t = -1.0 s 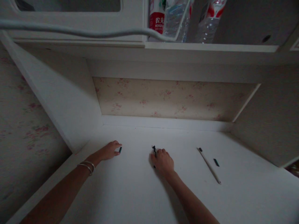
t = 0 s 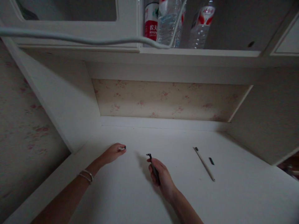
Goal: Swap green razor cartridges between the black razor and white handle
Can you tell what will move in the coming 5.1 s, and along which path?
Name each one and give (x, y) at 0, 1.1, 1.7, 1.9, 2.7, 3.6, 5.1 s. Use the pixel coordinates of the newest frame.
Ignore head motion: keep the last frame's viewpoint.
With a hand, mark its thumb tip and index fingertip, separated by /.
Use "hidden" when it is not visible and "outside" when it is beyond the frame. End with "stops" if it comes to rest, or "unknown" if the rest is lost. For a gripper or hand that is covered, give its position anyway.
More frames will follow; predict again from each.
black and silver razor handle: (154, 169) (146, 180) (146, 181) (147, 181) (145, 181) (146, 181) (149, 186)
green razor cartridge: (124, 147) (139, 164) (141, 165) (140, 164) (142, 165) (141, 167) (141, 170)
left hand: (126, 150)/(126, 148) (137, 168)/(143, 161) (138, 170)/(144, 162) (136, 167)/(143, 162) (139, 168)/(145, 163) (139, 172)/(144, 163) (137, 173)/(144, 166)
right hand: (152, 158)/(148, 163) (146, 169)/(142, 180) (146, 170)/(143, 181) (146, 170)/(142, 179) (146, 171)/(143, 182) (146, 172)/(142, 182) (147, 171)/(140, 180)

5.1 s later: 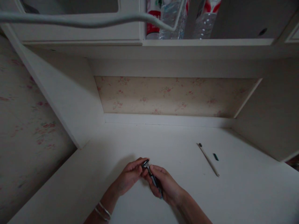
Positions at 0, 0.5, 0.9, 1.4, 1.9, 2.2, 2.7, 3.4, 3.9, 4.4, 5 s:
black and silver razor handle: (154, 179) (156, 180) (156, 179) (156, 179) (153, 179) (155, 180) (153, 180) (153, 179) (157, 183) (156, 185) (153, 170)
green razor cartridge: (145, 164) (146, 166) (146, 163) (147, 162) (144, 165) (144, 166) (145, 166) (145, 166) (145, 169) (146, 170) (145, 162)
left hand: (142, 167)/(148, 160) (144, 171)/(152, 166) (145, 166)/(151, 160) (144, 163)/(149, 160) (143, 162)/(148, 161) (143, 173)/(149, 161) (143, 172)/(148, 162) (144, 171)/(149, 163) (143, 174)/(151, 169) (143, 176)/(151, 168) (144, 166)/(147, 159)
right hand: (151, 164)/(144, 174) (150, 168)/(150, 178) (152, 162)/(147, 173) (149, 169)/(148, 176) (147, 168)/(145, 179) (150, 168)/(145, 176) (150, 168)/(151, 180) (149, 168)/(150, 181) (150, 170)/(149, 182) (151, 172)/(148, 186) (150, 169)/(145, 165)

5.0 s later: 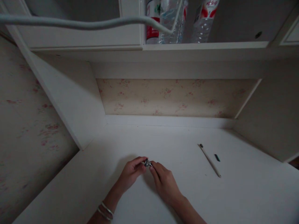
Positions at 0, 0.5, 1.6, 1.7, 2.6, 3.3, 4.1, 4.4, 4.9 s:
black and silver razor handle: (154, 170) (156, 177) (156, 176) (156, 176) (158, 184) (156, 179) (155, 182) (156, 181) (158, 184)
green razor cartridge: (146, 162) (147, 163) (147, 163) (147, 163) (146, 170) (147, 167) (146, 170) stops
left hand: (146, 167)/(149, 159) (146, 166)/(151, 160) (146, 167)/(149, 160) (146, 167)/(149, 159) (144, 176)/(153, 169) (148, 174)/(152, 174) (146, 179)/(152, 170) (146, 178)/(152, 171) (147, 178)/(153, 173)
right hand: (151, 169)/(147, 165) (152, 164)/(150, 175) (152, 164)/(152, 177) (153, 164)/(152, 176) (152, 169)/(151, 182) stops

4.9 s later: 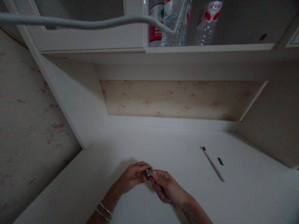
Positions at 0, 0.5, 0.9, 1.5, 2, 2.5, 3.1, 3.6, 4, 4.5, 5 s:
black and silver razor handle: (159, 185) (159, 187) (159, 177) (157, 178) (159, 180) (159, 181) (158, 182) stops
green razor cartridge: (148, 173) (148, 174) (147, 169) (148, 167) (147, 167) (149, 169) stops
left hand: (148, 179)/(154, 175) (149, 181)/(154, 179) (147, 174)/(152, 171) (149, 174)/(153, 167) (147, 173)/(153, 167) (148, 175)/(154, 174) (148, 176)/(153, 173) (148, 176)/(152, 175) stops

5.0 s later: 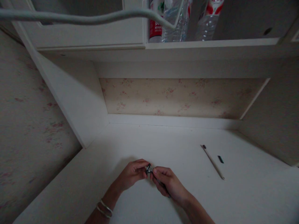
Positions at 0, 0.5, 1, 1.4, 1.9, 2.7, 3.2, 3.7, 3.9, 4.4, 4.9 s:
black and silver razor handle: (159, 182) (158, 180) (158, 179) (158, 180) (158, 180) (157, 181) (158, 182) (157, 182) (157, 182) (157, 183) (157, 175)
left hand: (148, 175)/(151, 174) (147, 173)/(152, 173) (148, 174)/(153, 172) (148, 174)/(153, 173) (144, 172)/(151, 175) (142, 170)/(152, 170) (143, 172)/(152, 172) (145, 173)/(152, 172) (144, 175)/(152, 171) stops
right hand: (154, 168)/(152, 180) (154, 169)/(157, 182) (154, 169)/(154, 181) (154, 170)/(154, 182) (154, 169)/(154, 181) (153, 170)/(152, 183) (153, 170)/(151, 183) (153, 169)/(152, 182) (153, 170)/(154, 184) (153, 171)/(151, 186) (152, 172)/(148, 173)

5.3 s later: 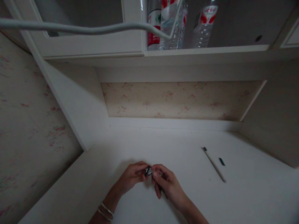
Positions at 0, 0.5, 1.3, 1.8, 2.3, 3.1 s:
black and silver razor handle: (158, 180) (160, 183) (156, 182) (160, 187) (160, 191) (158, 184)
green razor cartridge: (148, 170) (146, 169) (148, 169) (148, 174) (148, 178) (147, 169)
left hand: (147, 177)/(151, 177) (144, 175)/(152, 171) (146, 176)/(153, 172) (147, 181)/(152, 179) (146, 185)/(154, 182) (147, 175)/(151, 171)
right hand: (154, 172)/(150, 173) (155, 171)/(154, 183) (152, 174)/(155, 188) (153, 175)/(153, 188) (153, 178)/(149, 190) (152, 177)/(149, 184)

